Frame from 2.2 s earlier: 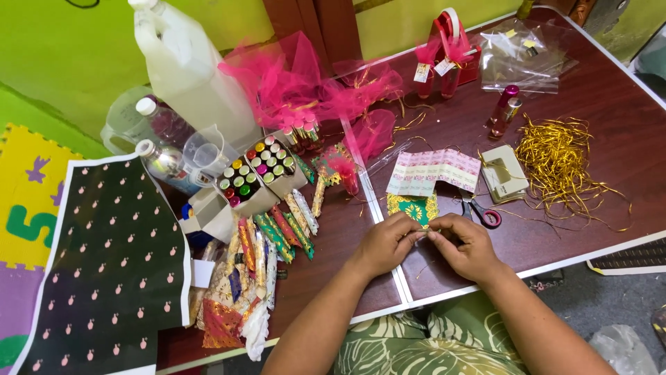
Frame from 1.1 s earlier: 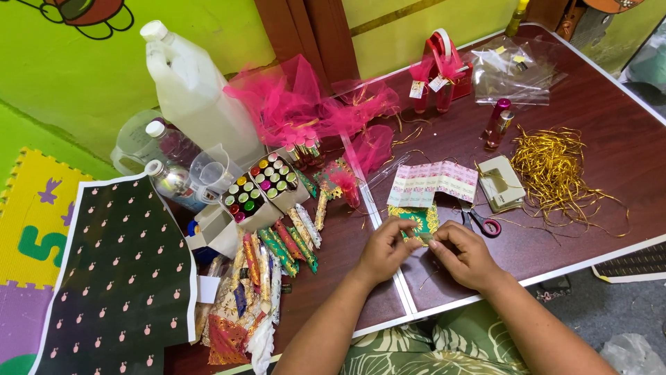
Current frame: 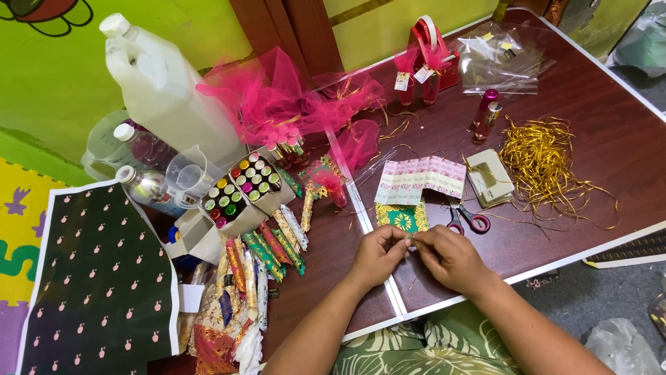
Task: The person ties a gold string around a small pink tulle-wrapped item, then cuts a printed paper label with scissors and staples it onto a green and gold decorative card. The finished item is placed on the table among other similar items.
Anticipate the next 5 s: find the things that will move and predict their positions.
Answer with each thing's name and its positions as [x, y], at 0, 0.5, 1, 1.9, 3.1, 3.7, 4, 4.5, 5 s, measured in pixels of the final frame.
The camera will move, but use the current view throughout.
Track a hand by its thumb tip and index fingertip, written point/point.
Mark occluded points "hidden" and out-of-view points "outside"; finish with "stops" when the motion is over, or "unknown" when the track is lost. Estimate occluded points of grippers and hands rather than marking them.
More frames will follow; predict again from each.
small pale green paper label: [409, 241] [410, 242] [411, 241] [415, 239] [406, 232] [402, 232] [401, 236] [398, 231] [393, 225]
gray-beige hole punch (stapler-like tool): [489, 177] [489, 177] [489, 177] [489, 177] [489, 176] [537, 207] [633, 200] [489, 205] [431, 167]
left hand: [409, 241]/[411, 235] [410, 240]/[411, 236] [408, 239]/[410, 233] [410, 242]/[410, 242] [404, 238]/[404, 232] [400, 236]/[403, 231] [400, 235]/[403, 231] [396, 234]/[398, 226] [390, 229]/[390, 220]
right hand: [417, 244]/[411, 237] [417, 240]/[413, 235] [416, 242]/[412, 240] [424, 238]/[422, 232] [498, 187]/[517, 178] [542, 201]/[551, 211] outside [506, 196]/[481, 194] [441, 168]/[410, 175]

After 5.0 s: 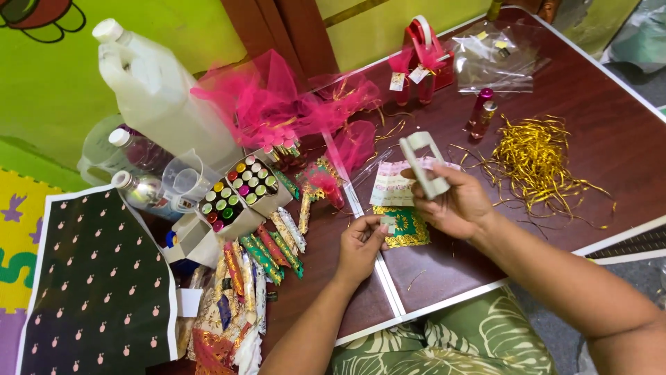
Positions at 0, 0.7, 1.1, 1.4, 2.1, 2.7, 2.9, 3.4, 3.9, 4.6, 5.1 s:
small pale green paper label: [388, 223] [366, 208] [363, 208] [364, 208] [364, 210] hidden hidden hidden hidden hidden hidden
gray-beige hole punch (stapler-like tool): [425, 165] [403, 204] [394, 202] [390, 201] [382, 205] [379, 205] [379, 205] [377, 203] stops
left hand: [385, 227]/[386, 218] [360, 216]/[360, 205] [359, 214]/[359, 208] [355, 215]/[356, 202] [361, 218]/[359, 204] stops
right hand: [434, 165]/[403, 173] [408, 226]/[401, 186] [400, 224]/[401, 189] [400, 222]/[399, 192] [395, 226]/[393, 195] [396, 227]/[393, 195] [394, 227]/[393, 196] [396, 223]/[392, 196] [394, 225]/[390, 195] [396, 219]/[390, 195] [395, 218]/[390, 196]

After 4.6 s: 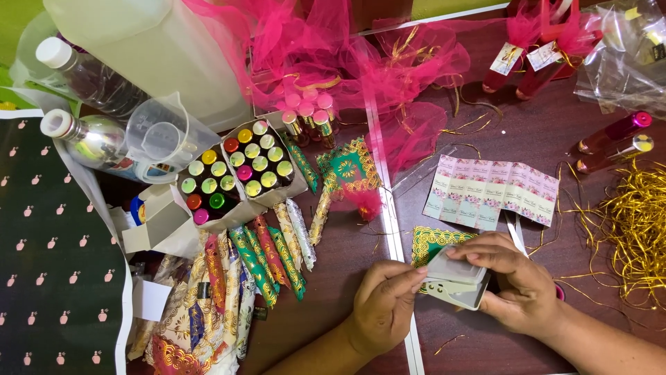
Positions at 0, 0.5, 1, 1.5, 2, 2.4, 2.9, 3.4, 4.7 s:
gray-beige hole punch (stapler-like tool): [455, 279] [455, 279] [457, 281] [459, 281] [463, 280] [457, 285] [456, 286] [454, 280] [475, 272]
left hand: [413, 283]/[420, 268] [415, 284]/[421, 275] [416, 287]/[422, 282] [413, 288]/[422, 281] [432, 309]/[429, 274] [449, 305]/[440, 279] [446, 296]/[438, 269] [445, 291]/[439, 264] [412, 274]/[417, 268]
right hand: [468, 297]/[470, 261] [469, 298]/[471, 264] [465, 300]/[472, 265] [474, 301]/[473, 266] [483, 294]/[480, 277] [473, 299]/[469, 279] [474, 300]/[466, 268] [461, 299]/[468, 272] [468, 304]/[479, 252]

